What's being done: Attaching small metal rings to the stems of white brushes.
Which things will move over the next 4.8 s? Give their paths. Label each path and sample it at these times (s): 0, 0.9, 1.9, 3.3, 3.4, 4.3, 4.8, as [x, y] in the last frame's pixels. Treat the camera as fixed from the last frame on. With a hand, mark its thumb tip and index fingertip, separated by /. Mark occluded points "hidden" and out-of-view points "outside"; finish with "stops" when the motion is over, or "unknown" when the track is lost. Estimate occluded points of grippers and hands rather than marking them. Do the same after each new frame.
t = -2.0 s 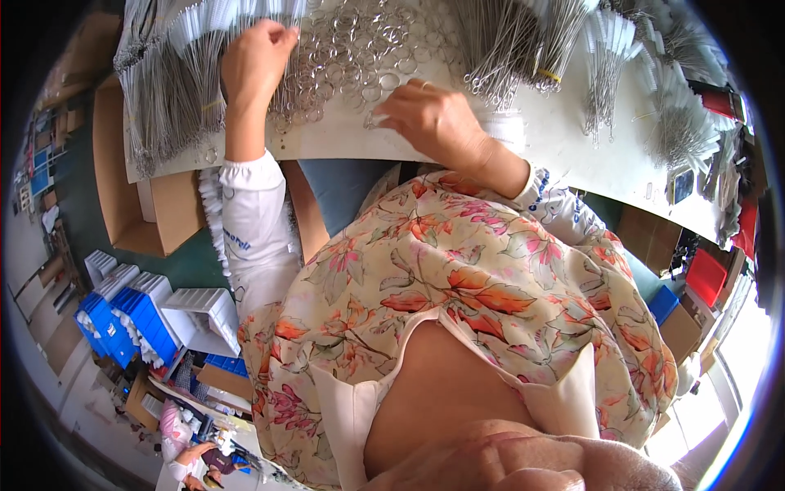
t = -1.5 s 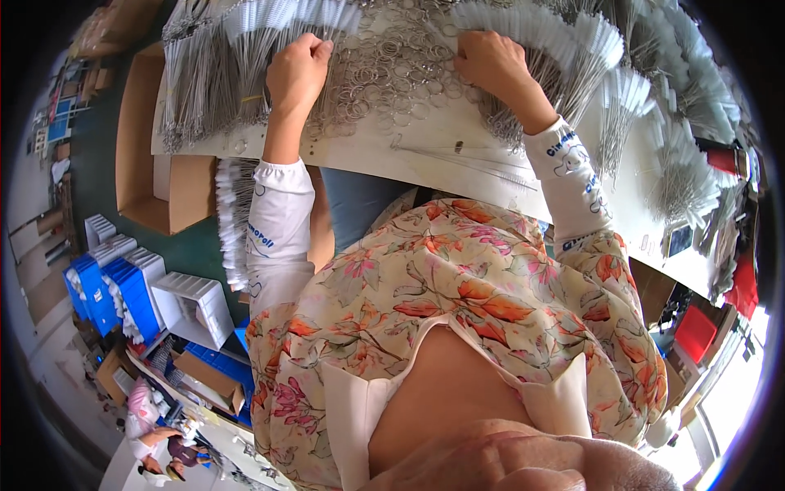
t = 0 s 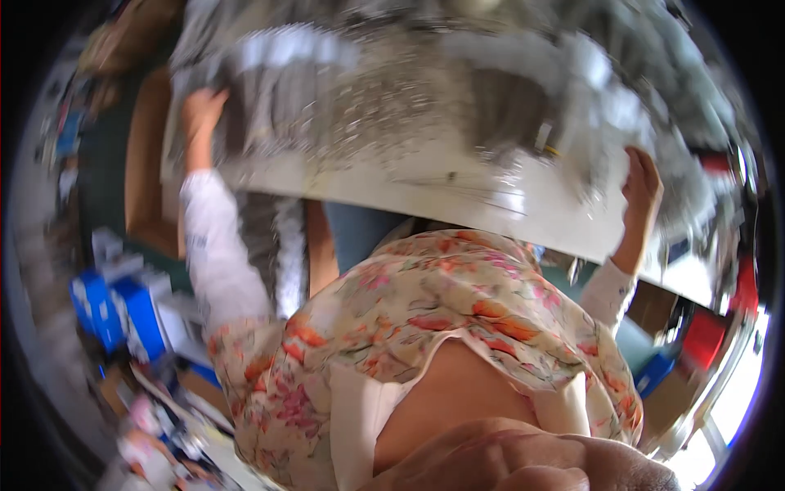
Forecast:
small bunch of white wire brushes: hidden [325, 35] [347, 65] [456, 36] [528, 55] [473, 157] [561, 208]
left hand: [224, 92]/[212, 100] [327, 59]/[336, 47] [343, 88]/[358, 89] [486, 92]/[496, 71] [527, 103]/[536, 78] [489, 245]/[505, 91] [457, 189]/[454, 164]
right hand: [632, 155]/[626, 148] [610, 125]/[611, 130] [682, 215]/[678, 231] [680, 66]/[657, 49] [594, 63]/[559, 41] [467, 156]/[456, 150] [529, 202]/[529, 202]

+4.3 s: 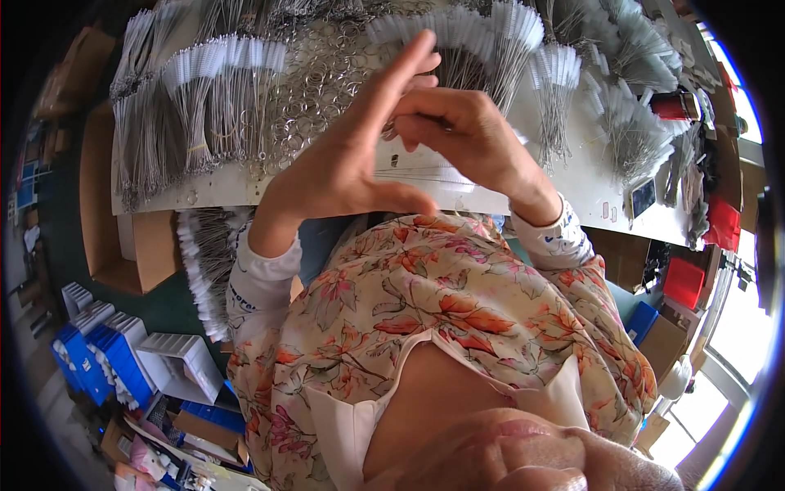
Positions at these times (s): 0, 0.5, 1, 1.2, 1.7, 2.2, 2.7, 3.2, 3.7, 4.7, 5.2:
white wire brushes on a metal ring: [429, 173] [429, 173] [410, 166] [393, 166] [373, 159] [354, 152] [339, 149] [346, 161] [357, 177] [336, 151] [345, 147]
small bunch of white wire brushes: [411, 126] [515, 171] [426, 168] [410, 167] [396, 142] [367, 137] [365, 127] [360, 142] [358, 150] [355, 136] [359, 136]
left hand: [442, 213]/[434, 51] [402, 166]/[395, 140] [325, 164]/[327, 166] [311, 166]/[324, 153] [321, 153]/[309, 118] [315, 140]/[301, 106] [308, 141]/[284, 107] [306, 148]/[293, 117] [296, 152]/[281, 112] [304, 137]/[278, 98] [301, 138]/[292, 101]
right hand: [405, 126]/[393, 123] [481, 171]/[481, 172] [365, 179]/[365, 170] [361, 176]/[357, 170] [369, 133]/[358, 149] [334, 129]/[331, 134] [353, 111]/[336, 119] [326, 131]/[324, 138] [334, 141]/[324, 142] [331, 128]/[312, 122] [333, 128]/[323, 129]

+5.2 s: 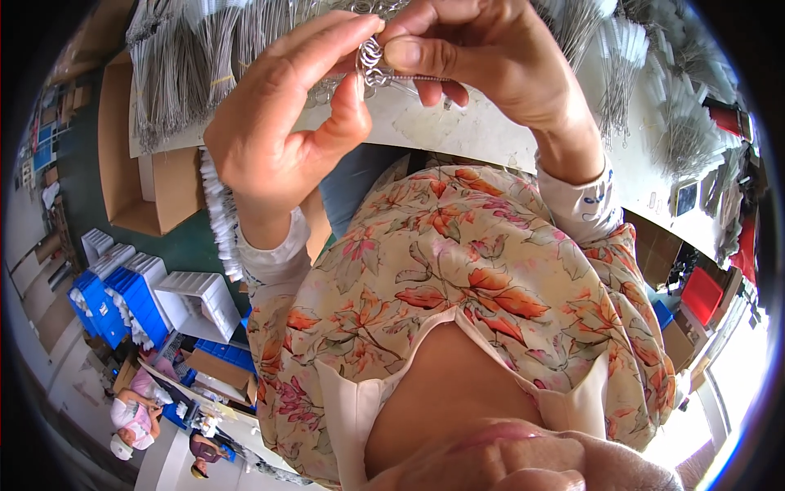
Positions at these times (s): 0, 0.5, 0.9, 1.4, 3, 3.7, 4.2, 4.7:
white wire brushes on a metal ring: [402, 79] [406, 112] [468, 59] [428, 80] [236, 166] [277, 195] [267, 197] hidden
small bunch of white wire brushes: [423, 66] [426, 78] [474, 35] [455, 52] hidden hidden hidden hidden
left hand: [348, 62]/[340, 15] [354, 54]/[339, 9] [394, 27]/outside [393, 4]/outside [153, 104]/[175, 85] [339, 173]/[338, 166] [297, 216]/[296, 201] outside
right hand: [392, 52]/[377, 54] [407, 65]/[390, 60] [456, 20]/[446, 7] [451, 29]/[435, 27] [260, 99]/[259, 76] [375, 150]/[378, 149] [377, 116]/[376, 120] [553, 8]/[542, 4]

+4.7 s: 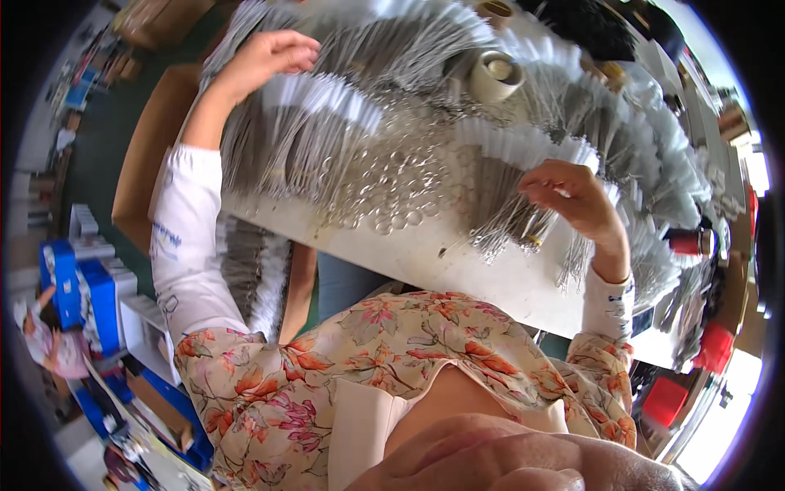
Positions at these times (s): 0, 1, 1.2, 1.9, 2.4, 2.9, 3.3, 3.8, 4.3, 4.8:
small bunch of white wire brushes: hidden outside [385, 23] outside [304, 65] [328, 92] [500, 117] [483, 228] [471, 309] [565, 284]
left hand: [307, 50]/[318, 49] outside [394, 29]/[380, 29] outside [299, 83]/[314, 92] [324, 114]/[340, 121] [503, 160]/[514, 143] [461, 248]/[486, 239] [427, 295]/[431, 278] [420, 181]/[432, 176]
right hand: [531, 191]/[524, 186] [571, 61]/[578, 66] [619, 61]/[611, 60] [595, 100]/[596, 102] [632, 148]/[637, 157] [674, 148]/[674, 156] [521, 134]/[507, 123] [512, 185]/[496, 180] [432, 288]/[433, 287] [505, 276]/[506, 272]

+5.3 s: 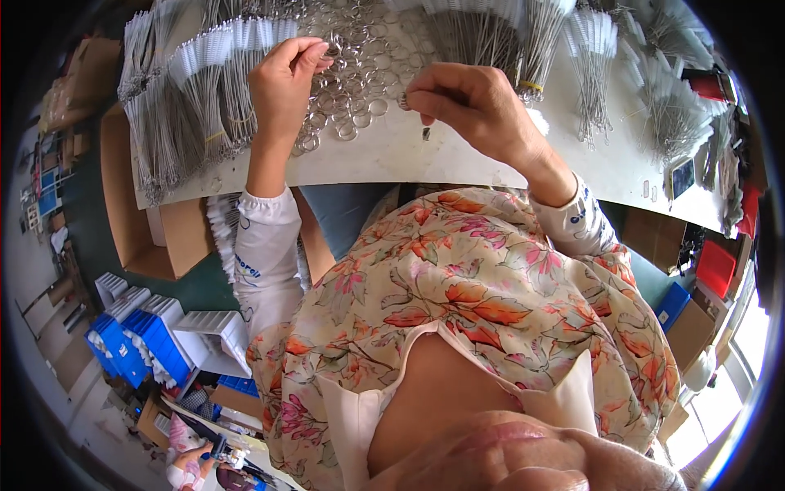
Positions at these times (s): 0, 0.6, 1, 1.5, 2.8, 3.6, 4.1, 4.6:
small bunch of white wire brushes: [485, 113] [448, 81] [434, 81] [428, 98] [427, 127] [403, 99] [392, 102] [441, 139]
small metal ring: [331, 50] [340, 62] [368, 84] [366, 91] [330, 118] [328, 104] [324, 103] [344, 141]
left hand: [325, 46]/[323, 42] [332, 55]/[337, 46] [359, 81]/[364, 74] [339, 99]/[355, 84] [314, 102]/[330, 90] [329, 113]/[316, 76] [323, 109]/[313, 72] [281, 69]/[264, 77]
right hand: [418, 100]/[412, 100] [398, 76]/[393, 73] [379, 76]/[379, 81] [377, 104]/[378, 100] [357, 151]/[346, 140] [360, 97]/[353, 102] [353, 92]/[343, 98] [368, 149]/[362, 145]

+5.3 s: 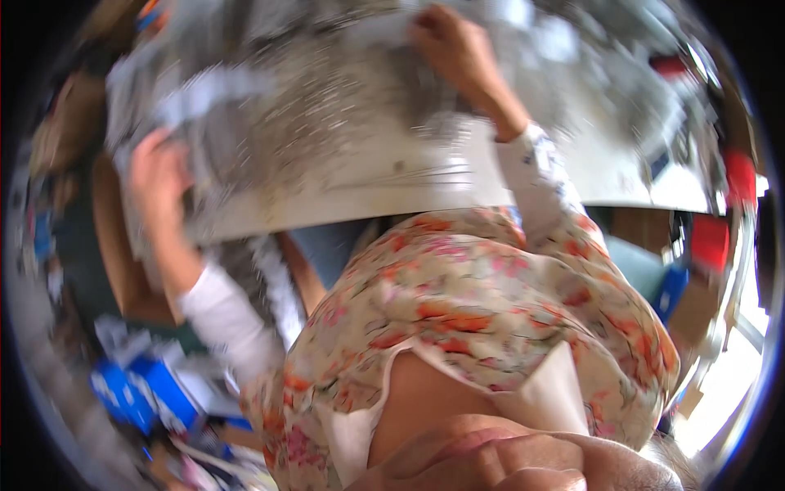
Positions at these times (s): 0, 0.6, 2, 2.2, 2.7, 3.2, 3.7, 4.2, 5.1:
few white wire brushes: [157, 137] [130, 182] [212, 81] [239, 108] [233, 128] [431, 29] [594, 85] [589, 91] [591, 104]
few white wire brushes: hidden [579, 62] hidden [640, 96] [637, 91] [613, 121] [627, 140] [600, 135] [609, 143]
left hand: [171, 148]/[170, 133] [141, 188]/[141, 190] [208, 111]/[243, 98] [247, 118]/[275, 116] [239, 141]/[263, 140] [444, 59]/[454, 73] [612, 108]/[604, 112] [595, 108]/[590, 109] [598, 99]/[587, 106]
right hand: [414, 31]/[419, 22] [579, 68]/[585, 71] [668, 55]/[673, 58] [638, 94]/[639, 103] [640, 94]/[645, 103] [611, 128]/[617, 132] [613, 128]/[602, 130] [585, 128]/[574, 131] [604, 134]/[591, 135]

